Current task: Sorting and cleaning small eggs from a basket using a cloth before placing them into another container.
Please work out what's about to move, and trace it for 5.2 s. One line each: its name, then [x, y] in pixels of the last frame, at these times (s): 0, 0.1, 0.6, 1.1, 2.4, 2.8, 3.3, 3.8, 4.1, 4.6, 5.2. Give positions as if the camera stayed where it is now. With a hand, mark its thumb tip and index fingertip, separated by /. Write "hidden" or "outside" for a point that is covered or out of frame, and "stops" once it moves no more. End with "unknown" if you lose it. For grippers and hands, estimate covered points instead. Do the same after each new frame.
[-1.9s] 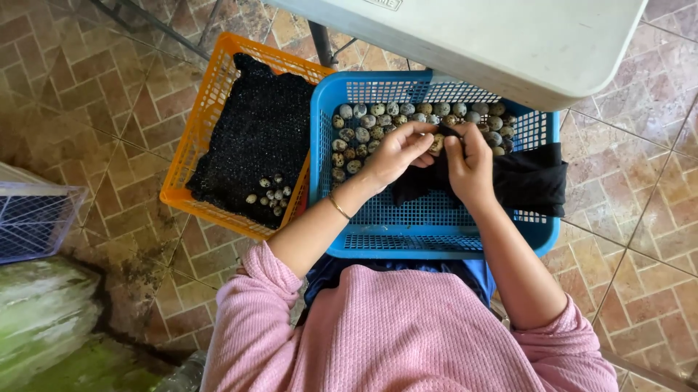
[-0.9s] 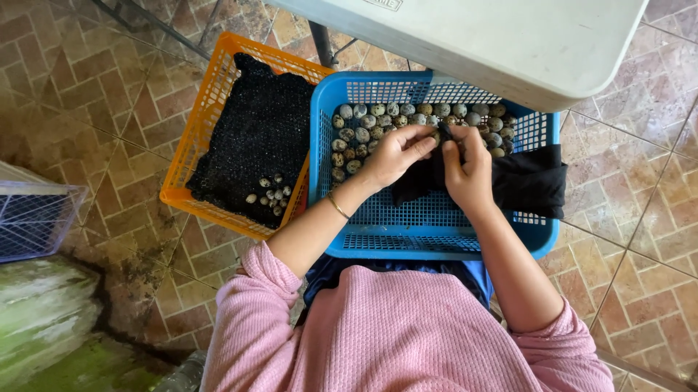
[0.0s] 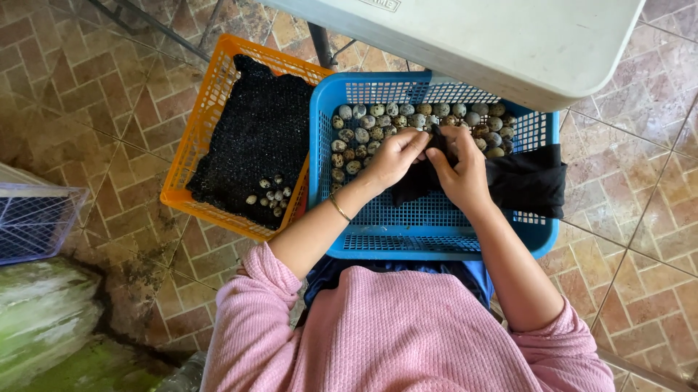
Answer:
cream speckled quail egg: [428, 138] [429, 140] [433, 138] [437, 136] [433, 141] [315, 70] hidden hidden hidden [276, 184] [276, 184]
left hand: [428, 134]/[434, 143] [432, 133]/[438, 132] [433, 136]/[437, 135] [436, 138]/[440, 128] [448, 150]/[444, 143] [314, 79]/[308, 61] [272, 188]/[272, 187] [274, 186]/[274, 183] [274, 171]/[269, 167] [386, 167]/[383, 173] [440, 145]/[437, 132]
right hand: [432, 150]/[440, 130] [437, 147]/[442, 133] [434, 146]/[437, 130] [453, 138]/[452, 140] [450, 141]/[444, 135] [452, 150]/[457, 153] [451, 152]/[455, 155] [448, 152]/[455, 158] [447, 152]/[453, 155] [468, 138]/[467, 136] [453, 143]/[454, 134]

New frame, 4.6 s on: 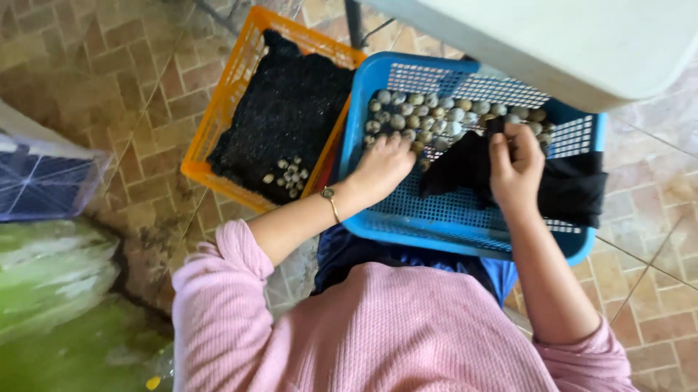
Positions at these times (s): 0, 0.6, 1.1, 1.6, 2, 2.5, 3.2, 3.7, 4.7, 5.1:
black wiping cloth: [543, 183] [540, 182] [530, 179] stops
left hand: [409, 157]/[406, 163] [471, 138]/[469, 124] [467, 146]/[474, 126] [465, 138]/[474, 127] [461, 128]/[468, 123] [462, 126]/[469, 115] [457, 119]/[464, 106] [465, 129]/[472, 114] [468, 127]/[479, 101] [467, 136]/[467, 119]
right hand: [501, 133]/[501, 131] [485, 138]/[488, 128] [468, 146]/[471, 135] [479, 139]/[476, 137] [467, 141]/[472, 130] [469, 142]/[471, 131] [468, 143]/[467, 129] [470, 139]/[477, 128] [469, 145]/[480, 136] [471, 139]/[478, 120]

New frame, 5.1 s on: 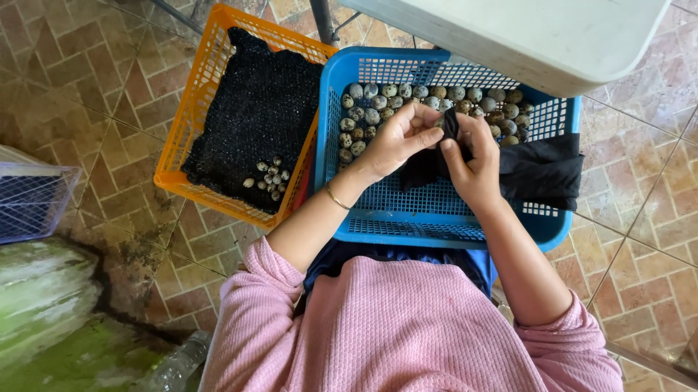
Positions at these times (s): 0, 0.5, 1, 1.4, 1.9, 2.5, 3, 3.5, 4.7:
left hand: [443, 131]/[442, 113] [447, 136]/[448, 118] [445, 130]/[452, 121] [450, 137]/[456, 121] [443, 129]/[450, 119] [446, 128]/[449, 119] [451, 131]/[458, 118] [435, 123]/[441, 125] [443, 130]/[443, 124]
right hand: [448, 134]/[452, 114] [452, 134]/[453, 123] [445, 137]/[450, 128] [470, 130]/[461, 128] [449, 133]/[454, 124] [465, 127]/[458, 126] [457, 133]/[455, 125] [435, 141]/[446, 128] [447, 136]/[450, 131]

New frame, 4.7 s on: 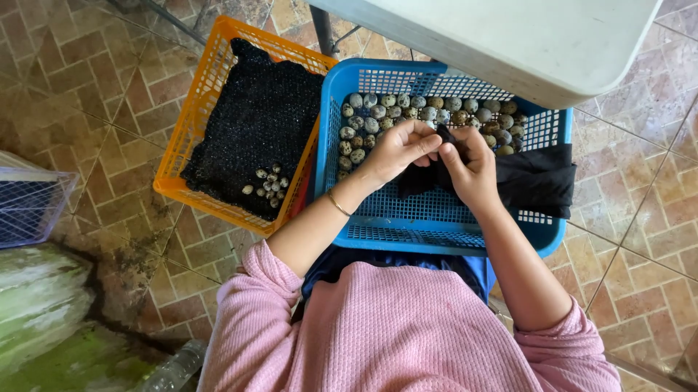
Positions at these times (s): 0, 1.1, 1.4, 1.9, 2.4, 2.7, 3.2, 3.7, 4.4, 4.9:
pale speckled quail egg: [433, 132] [436, 142] [434, 142] [423, 130] [412, 119] [409, 117] [431, 147] hidden hidden hidden
black wiping cloth: [506, 179] [506, 178] [504, 177] [508, 176] [515, 176] [508, 177] [477, 162] [510, 178] stops
left hand: [440, 139]/[440, 133] [438, 139]/[439, 134] [438, 135]/[436, 129] [420, 116]/[421, 113] [428, 119]/[422, 112] [424, 117]/[417, 109] [447, 160]/[446, 146] [438, 139]/[437, 124] [435, 140]/[438, 126] [435, 138]/[443, 124]
right hand: [444, 144]/[447, 139] [446, 146]/[448, 139] [446, 140]/[437, 123] [456, 133]/[452, 137] [472, 131]/[457, 147] [448, 147]/[459, 129] [503, 132]/[489, 151] [447, 140]/[442, 131] [446, 144]/[445, 144] [449, 142]/[446, 140]

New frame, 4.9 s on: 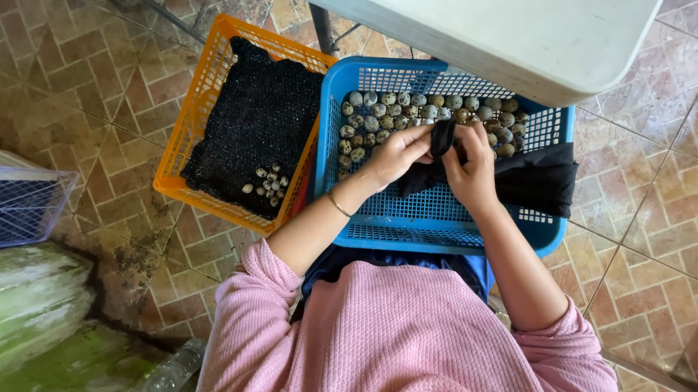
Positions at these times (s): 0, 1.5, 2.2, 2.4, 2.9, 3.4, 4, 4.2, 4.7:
left hand: [436, 137]/[444, 123] [442, 135]/[450, 125] [445, 148]/[444, 134] [436, 131]/[441, 131] [433, 133]/[439, 126] [441, 137]/[445, 120] [443, 139]/[447, 134] [436, 132]/[441, 133] [443, 137]/[454, 118]
right hand: [450, 141]/[447, 139] [445, 147]/[444, 135] [467, 136]/[457, 140] [450, 143]/[447, 142] [452, 143]/[449, 144] stops

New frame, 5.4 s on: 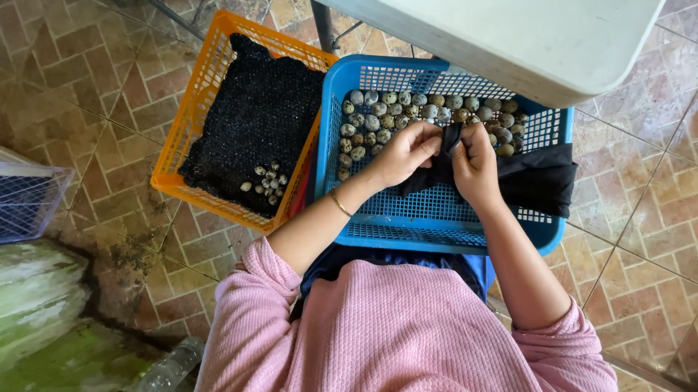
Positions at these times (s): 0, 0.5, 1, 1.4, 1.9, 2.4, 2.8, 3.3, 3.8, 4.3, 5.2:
right hand: [462, 138]/[458, 139] [462, 140]/[458, 141] [464, 135]/[457, 141] [446, 139]/[447, 139] [454, 145]/[454, 143] [460, 138]/[457, 140] [456, 139]/[455, 137] [460, 132]/[453, 143] [447, 141]/[447, 137] [447, 145]/[445, 142] [446, 143]/[438, 141]

